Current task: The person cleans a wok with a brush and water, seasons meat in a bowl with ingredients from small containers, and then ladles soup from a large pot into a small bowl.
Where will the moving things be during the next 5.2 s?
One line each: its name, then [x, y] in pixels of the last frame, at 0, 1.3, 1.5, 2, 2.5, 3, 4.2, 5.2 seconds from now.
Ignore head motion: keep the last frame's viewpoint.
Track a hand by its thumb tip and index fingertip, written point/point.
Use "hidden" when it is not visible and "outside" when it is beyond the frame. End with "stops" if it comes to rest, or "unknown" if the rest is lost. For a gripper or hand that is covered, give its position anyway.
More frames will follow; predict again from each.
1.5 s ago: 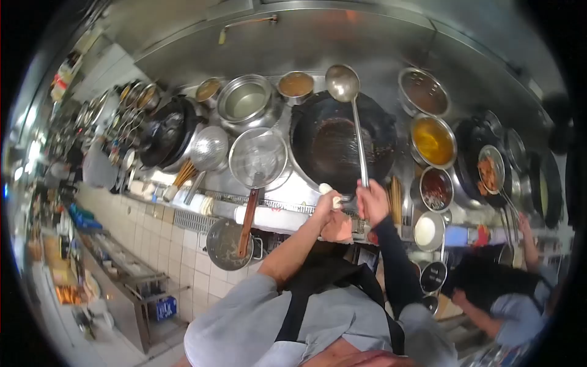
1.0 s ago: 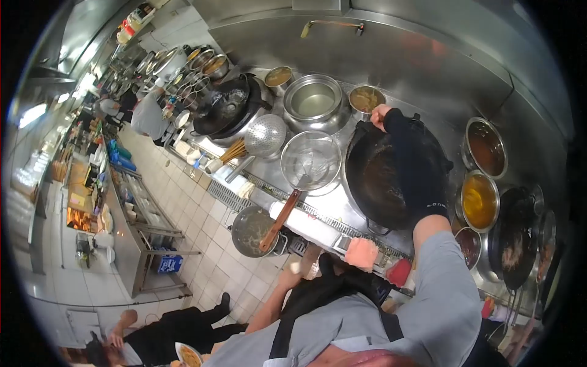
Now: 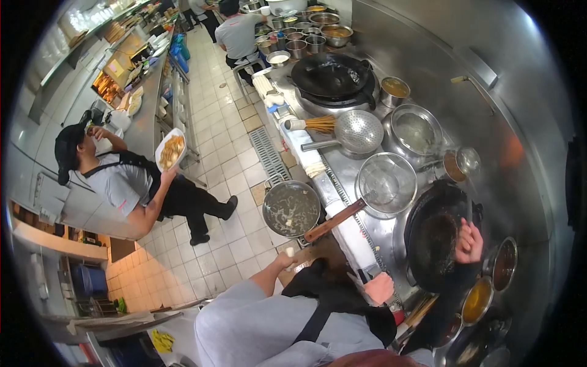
long steel ladle: [469, 182] [427, 143] [449, 127] [443, 138] [422, 149] [469, 229] [442, 268] [381, 228]
bamboo wok brush: [417, 317] [417, 317] [417, 317] [417, 317] [417, 317] hidden [428, 327] [455, 225]
white cloth: [290, 252] [259, 274] [256, 274] [270, 253] [262, 266] [276, 193] [407, 286] [358, 270]
swivel faucet spout: [475, 86] [475, 86] [475, 86] [477, 100] stops
left hand: [298, 261]/[290, 259] [268, 283]/[267, 280] [265, 287]/[266, 283] [280, 260]/[276, 261] [270, 272]/[268, 271] [287, 191]/[286, 187] [412, 294]/[403, 293] [359, 279]/[358, 264]
right hand: [473, 223]/[465, 219] [436, 150]/[435, 154] [450, 138]/[443, 138] [410, 166]/[409, 169] [425, 162]/[423, 163] [456, 260]/[454, 265] [411, 345]/[414, 337] [448, 239]/[449, 240]

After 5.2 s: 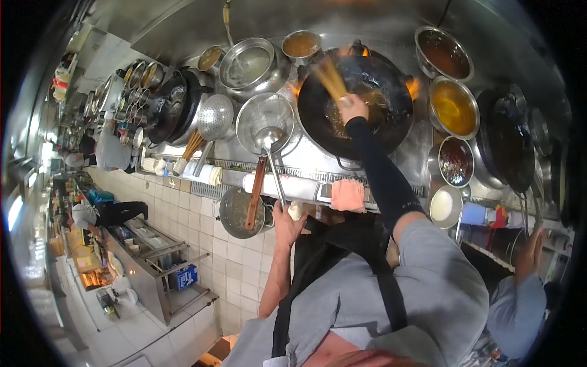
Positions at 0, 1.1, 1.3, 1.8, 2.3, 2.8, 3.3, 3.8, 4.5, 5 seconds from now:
bamboo wok brush: [334, 85] [358, 128] [374, 84] [379, 87] [350, 140] [339, 125] [346, 107] [365, 96] [345, 97] [333, 98]
white cloth: [295, 210] [365, 174] [365, 175] [308, 217] [272, 263] [274, 274] [271, 267] [273, 269] [276, 267] [280, 214]
left hand: [305, 214]/[290, 206] [360, 180]/[359, 168] [361, 180]/[360, 169] [320, 226]/[309, 213] [285, 266]/[279, 265] [285, 273]/[282, 277] [282, 265]/[278, 267] [284, 267]/[282, 271] [287, 267]/[280, 270] [292, 221]/[290, 209]
right hand: [339, 103]/[343, 101] [371, 146]/[371, 138] [386, 102]/[387, 99] [388, 107]/[387, 101] [364, 152]/[364, 149] [348, 136]/[351, 131] [352, 117]/[355, 117] [370, 103]/[372, 101] [356, 117]/[359, 115] [340, 115]/[344, 117]

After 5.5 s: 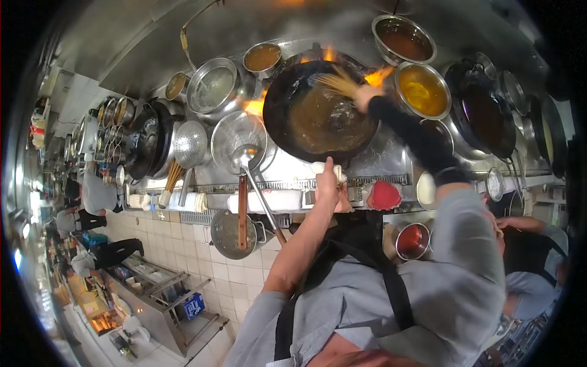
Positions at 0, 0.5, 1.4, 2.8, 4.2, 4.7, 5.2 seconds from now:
bamboo wok brush: [343, 86] [338, 88] [292, 140] [342, 134] [311, 104] [313, 95] [323, 84]
white cloth: [327, 171] [282, 161] [288, 163] stops
left hand: [330, 159]/[336, 166] [293, 156]/[283, 162] [298, 160]/[290, 162] stops
right hand: [357, 99]/[362, 98] [345, 106]/[349, 105] [312, 152]/[314, 140] [361, 148]/[359, 141] [323, 116]/[325, 113] [327, 106]/[330, 103] [339, 99]/[342, 96]

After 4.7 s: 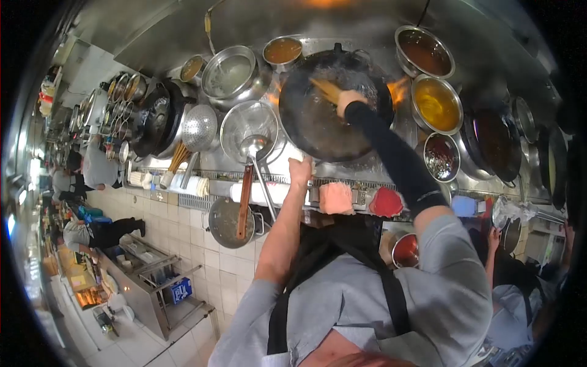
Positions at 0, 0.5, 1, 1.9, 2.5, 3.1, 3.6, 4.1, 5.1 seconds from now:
long steel ladle: [259, 174] [259, 174] [259, 174] [259, 174] [259, 174] [259, 174] [259, 174] [259, 174] [243, 80]
black wok: [336, 107] [335, 108] [336, 108] [331, 124] [351, 115] [335, 126] [329, 116] [341, 111] [341, 111]
bamboo wok brush: [331, 94] [342, 85] [387, 117] [418, 171] [403, 179] [404, 177] [393, 181] [384, 182] [384, 182]
white cloth: [297, 157] [299, 158] [295, 153] [287, 167] [321, 159] [288, 173] [303, 170] [320, 204] [212, 225]
left hand: [310, 158]/[304, 161] [310, 155]/[303, 157] [309, 154]/[306, 158] [300, 172]/[299, 168] [331, 169]/[315, 154] [303, 176]/[291, 167] [312, 168]/[311, 167] [330, 203]/[332, 202] [219, 222]/[222, 219]
right hand: [343, 107]/[346, 104] [355, 102]/[358, 99] [389, 126]/[387, 121] [424, 195]/[430, 182] [407, 171]/[403, 172] [395, 194]/[402, 184] [378, 213]/[378, 209] [278, 226]/[278, 227] [246, 101]/[244, 105]

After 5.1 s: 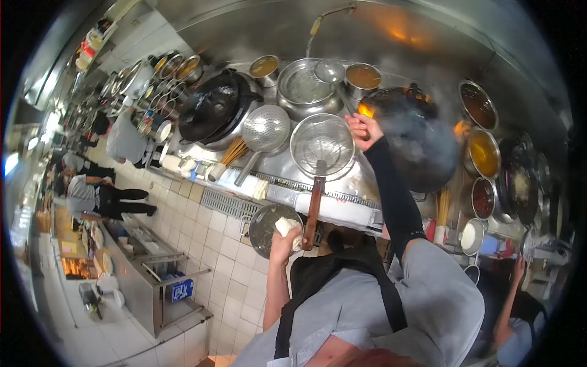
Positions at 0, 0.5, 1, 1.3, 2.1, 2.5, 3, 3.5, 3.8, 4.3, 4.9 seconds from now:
long steel ladle: [343, 94] [422, 146] [371, 90] [322, 92] [420, 143] [397, 159] [341, 166] [337, 189] stops
bamboo wok brush: [443, 214] [443, 214] [443, 214] [443, 214] [443, 214] [443, 214] [448, 220] [425, 173] [398, 144] [407, 169] [422, 150]
white cloth: [288, 229] [306, 223] [306, 219] [308, 229] [359, 201] [395, 201] [357, 214] [374, 225] [411, 202] [391, 187] [399, 190]
left hand: [299, 227]/[299, 226] [302, 212]/[316, 218] [310, 213]/[315, 214] [309, 220]/[315, 222] [354, 186]/[372, 191] [399, 192]/[401, 196] [370, 215]/[361, 213] [385, 218]/[381, 221] [408, 187]/[413, 194] [399, 185]/[396, 187] [409, 188]/[404, 191]
right hand: [356, 114]/[353, 117] [435, 169]/[433, 175] [380, 139]/[383, 133] [325, 117]/[327, 120] [425, 174]/[425, 178] [413, 216]/[412, 212] [449, 236]/[449, 228] [437, 183]/[436, 179] [408, 155]/[408, 153] [419, 191]/[418, 181] [427, 160]/[428, 159]

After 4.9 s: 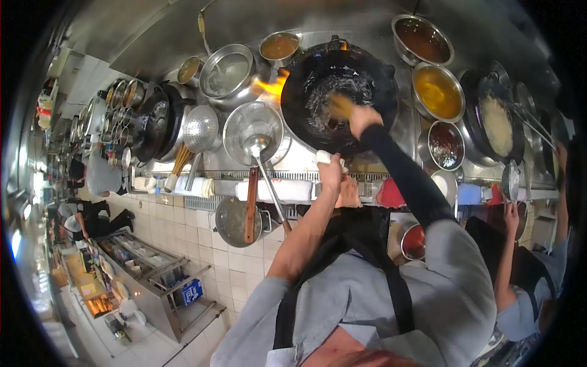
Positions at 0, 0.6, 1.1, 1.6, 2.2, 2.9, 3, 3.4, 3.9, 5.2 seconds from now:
bamboo wok brush: [344, 108] [344, 76] [342, 77] [316, 106] [312, 102] [329, 106] [318, 83] [336, 89] [361, 80] [313, 102]
right hand: [352, 118]/[355, 117] [359, 90]/[361, 91] [354, 98]/[357, 98] [331, 119]/[333, 112] [326, 113]/[329, 109] [340, 115]/[340, 112] [330, 96]/[334, 94] [346, 97]/[349, 95] [372, 95]/[371, 90] [324, 125]/[328, 119]

